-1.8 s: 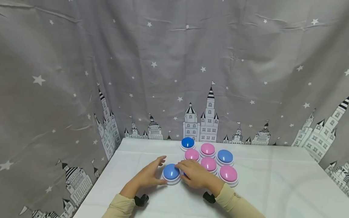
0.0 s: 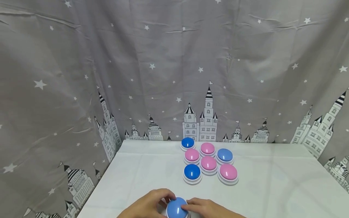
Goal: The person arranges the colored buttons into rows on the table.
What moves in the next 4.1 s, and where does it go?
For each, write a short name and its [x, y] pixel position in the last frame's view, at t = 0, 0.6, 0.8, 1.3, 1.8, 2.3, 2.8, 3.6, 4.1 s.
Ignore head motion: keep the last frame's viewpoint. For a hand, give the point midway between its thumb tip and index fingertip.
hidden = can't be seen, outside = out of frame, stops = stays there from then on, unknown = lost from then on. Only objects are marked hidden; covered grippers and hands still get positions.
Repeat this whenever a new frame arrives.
dark blue button: [192, 173] [192, 173] [192, 173] [192, 173] [192, 174] [183, 177] [175, 184] [176, 186] [177, 186]
left hand: [167, 207] [168, 206] [170, 197] [176, 174] [181, 172] [172, 174] [163, 181] [165, 182] [175, 161]
right hand: [179, 217] [182, 211] [185, 198] [192, 180] [191, 176] [183, 182] [176, 194] [180, 195] [189, 163]

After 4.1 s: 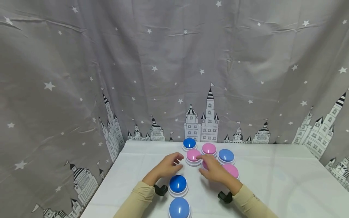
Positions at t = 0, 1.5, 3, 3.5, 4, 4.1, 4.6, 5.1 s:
pink button: [194, 157] [196, 160] [203, 211] [203, 213] stops
left hand: [177, 161] [186, 161] [193, 210] [191, 212] [191, 213] [191, 214] [194, 200] [214, 174]
right hand: [191, 163] [195, 163] [204, 214] [204, 217] [204, 217] [204, 217] [211, 201] [229, 174]

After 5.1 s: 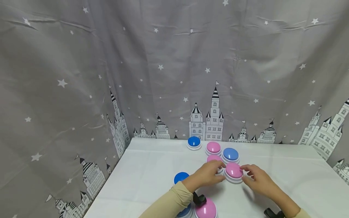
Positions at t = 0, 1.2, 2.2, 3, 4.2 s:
pink button: [234, 172] [221, 174] [204, 185] stops
pink button: [214, 160] [214, 160] [214, 160] [214, 160] [222, 174]
left hand: [218, 172] [210, 171] [194, 184] [201, 167] [214, 173]
right hand: [233, 172] [219, 176] [204, 189] [213, 171] [222, 176]

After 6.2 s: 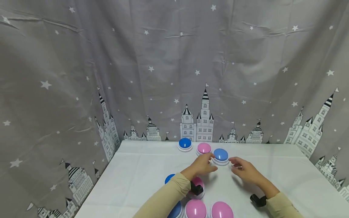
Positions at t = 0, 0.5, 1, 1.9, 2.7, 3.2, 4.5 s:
light blue button: [220, 156] [221, 156] [220, 161] [218, 182] [217, 188] stops
left hand: [209, 163] [209, 158] [208, 160] [207, 183] [205, 188] [206, 184] [194, 153]
right hand: [223, 164] [219, 158] [220, 164] [218, 189] [218, 195] [215, 187] [202, 154]

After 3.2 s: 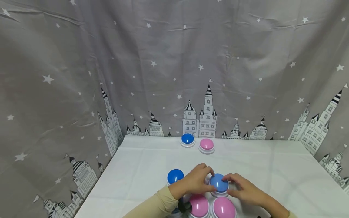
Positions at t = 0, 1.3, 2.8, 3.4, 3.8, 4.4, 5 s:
pink button: hidden [206, 149] [248, 202] [250, 208] stops
left hand: [208, 181] [196, 149] [237, 203] [237, 208] [236, 211] [234, 210] [218, 184]
right hand: [218, 183] [204, 150] [250, 200] [253, 207] [253, 208] [252, 207] [226, 179]

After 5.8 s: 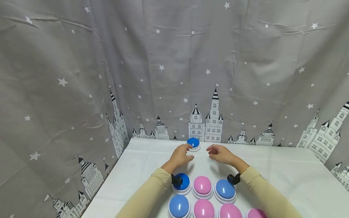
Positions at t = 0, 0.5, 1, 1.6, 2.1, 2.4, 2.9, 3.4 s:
dark blue button: [194, 144] [193, 144] [193, 145] [202, 147] [220, 156] [234, 167] [248, 183] hidden
left hand: [187, 152] [183, 147] [183, 146] [193, 147] [209, 157] [222, 167] [236, 182] unknown
right hand: [201, 154] [193, 146] [189, 147] [200, 150] [218, 161] [232, 173] [247, 189] unknown

